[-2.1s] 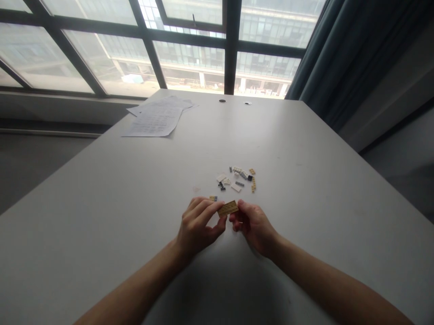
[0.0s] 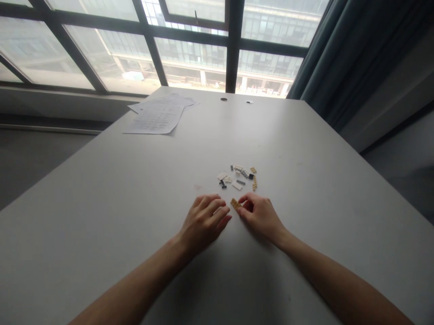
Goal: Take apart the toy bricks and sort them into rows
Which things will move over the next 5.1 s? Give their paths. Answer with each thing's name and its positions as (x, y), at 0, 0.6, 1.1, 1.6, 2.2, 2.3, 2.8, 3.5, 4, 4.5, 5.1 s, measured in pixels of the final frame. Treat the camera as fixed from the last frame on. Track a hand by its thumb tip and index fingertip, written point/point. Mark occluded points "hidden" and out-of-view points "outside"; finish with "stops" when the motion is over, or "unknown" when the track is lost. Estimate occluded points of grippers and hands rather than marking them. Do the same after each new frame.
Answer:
tan brick block: (235, 204) (236, 203) (236, 204) (235, 204) (235, 204) (235, 204) (235, 204) (234, 204) (232, 205) (225, 203) (225, 203)
left hand: (229, 215)/(231, 212) (235, 227)/(239, 213) (235, 227)/(237, 214) (234, 226)/(236, 215) (235, 226)/(236, 215) (235, 226)/(236, 215) (232, 223)/(235, 212) (215, 206)/(217, 191) (215, 206)/(216, 195) stops
right hand: (238, 207)/(238, 206) (238, 208)/(238, 205) (241, 211)/(236, 197) (239, 213)/(236, 196) (237, 212)/(235, 198) (237, 211)/(235, 198) (236, 212)/(235, 198) (234, 213)/(233, 196) (229, 212)/(231, 197) (222, 210)/(225, 193) (225, 210)/(227, 194)

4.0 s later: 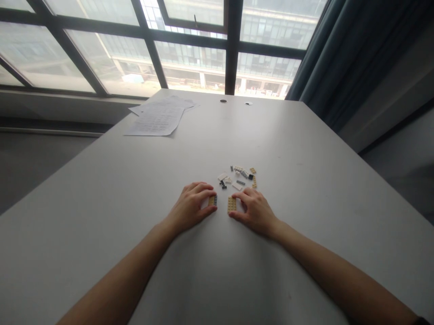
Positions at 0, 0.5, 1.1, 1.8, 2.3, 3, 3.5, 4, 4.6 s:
left hand: (215, 206)/(217, 196) (214, 206)/(216, 196) (215, 208)/(215, 196) (215, 207)/(216, 196) (215, 208)/(215, 196) (215, 207)/(216, 196) (215, 207)/(215, 197) (214, 207)/(215, 196) (222, 184)/(222, 177)
right hand: (230, 213)/(232, 197) (223, 210)/(226, 194) (226, 210)/(228, 194) (225, 210)/(227, 194) (217, 224)/(216, 203) (217, 225)/(215, 204) (230, 202)/(229, 189) (253, 180)/(253, 175) (249, 185)/(246, 176)

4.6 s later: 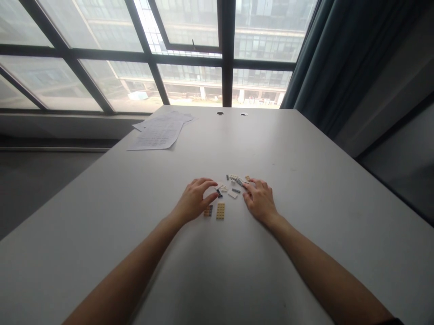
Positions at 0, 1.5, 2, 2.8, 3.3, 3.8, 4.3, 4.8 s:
small gray brick: (227, 177) (227, 177) (227, 177) (226, 189) (226, 197) (234, 210) (242, 223) hidden
small gray brick: hidden hidden hidden hidden hidden (249, 201) (248, 208) (248, 212)
left hand: (218, 193)/(219, 186) (221, 177)/(225, 175) (207, 169)/(209, 161) (225, 193)/(230, 190) (225, 202)/(228, 195) (244, 227)/(245, 231) (233, 226)/(237, 225) (244, 248)/(246, 229)
right hand: (245, 193)/(243, 185) (246, 190)/(243, 185) (246, 190)/(244, 185) (244, 190)/(237, 184) (233, 185)/(230, 188) (252, 202)/(245, 199) (252, 210)/(248, 208) (251, 215)/(249, 213)

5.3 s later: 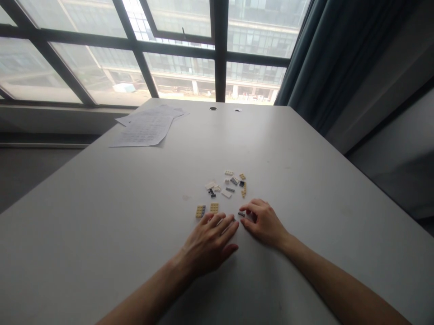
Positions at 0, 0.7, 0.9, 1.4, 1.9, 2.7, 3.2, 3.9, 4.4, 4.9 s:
small gray brick: hidden hidden (234, 217) (234, 219) (236, 220) (230, 214) (226, 214) stops
small gray brick: (241, 214) (238, 215) (236, 215) (235, 216) (234, 216) (229, 212) (226, 212) stops
left hand: (236, 244)/(239, 225) (236, 243)/(239, 225) (236, 243)/(239, 225) (236, 242)/(238, 225) (232, 235)/(230, 234) (233, 240)/(227, 247) (218, 219)/(218, 218) (220, 218)/(224, 213) (221, 217)/(224, 211) (211, 209)/(211, 207)
right hand: (244, 219)/(239, 212) (242, 218)/(238, 222) (242, 219)/(236, 220) (242, 218)/(236, 218) (242, 222)/(233, 212) (231, 217)/(228, 213) (227, 217)/(225, 212) (229, 218)/(227, 212) (229, 218)/(227, 211) (233, 209)/(230, 204)

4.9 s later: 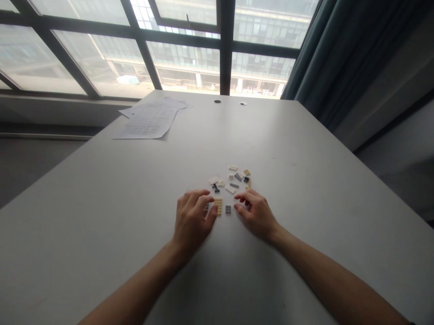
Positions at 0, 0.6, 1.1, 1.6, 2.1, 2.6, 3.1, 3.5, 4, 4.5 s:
small black brick: (215, 187) (215, 184) (219, 183) (206, 178) (209, 179) (222, 192) (234, 204) (243, 212) stops
small black brick: (217, 191) (217, 191) (217, 191) (217, 191) (214, 185) (245, 202) (246, 204) (246, 206) (246, 205) (242, 206)
left hand: (215, 204)/(214, 202) (212, 186)/(217, 187) (219, 184)/(220, 179) (206, 176)/(206, 172) (208, 179)/(207, 175) (243, 218)/(248, 222) (241, 218)/(242, 220) (248, 237)/(248, 218) stops
right hand: (237, 205)/(234, 200) (238, 201)/(234, 199) (239, 200)/(235, 192) (218, 188)/(213, 188) (217, 185)/(214, 187) (247, 203)/(243, 204) (244, 209)/(242, 211) (246, 209)/(243, 209) (249, 205)/(244, 207) (248, 206)/(242, 201)

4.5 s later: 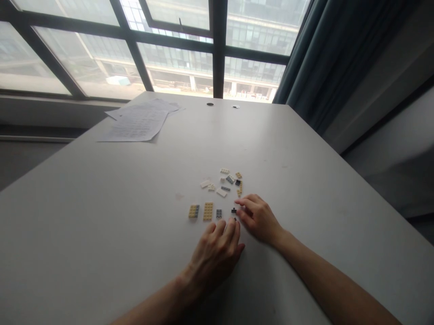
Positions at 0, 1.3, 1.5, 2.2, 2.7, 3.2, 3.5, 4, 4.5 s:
left hand: (240, 242)/(240, 224) (241, 243)/(238, 224) (241, 243)/(238, 223) (241, 242)/(239, 222) (241, 241)/(239, 221) (198, 213)/(199, 198) (197, 211)/(199, 199) (197, 210)/(200, 202) (197, 209)/(200, 202)
right hand: (240, 210)/(234, 205) (239, 210)/(236, 211) (239, 210)/(235, 209) (238, 209)/(232, 206) (239, 211)/(233, 210) (234, 221)/(231, 210) (234, 221)/(232, 209) (233, 220)/(230, 215) (230, 218)/(224, 212)

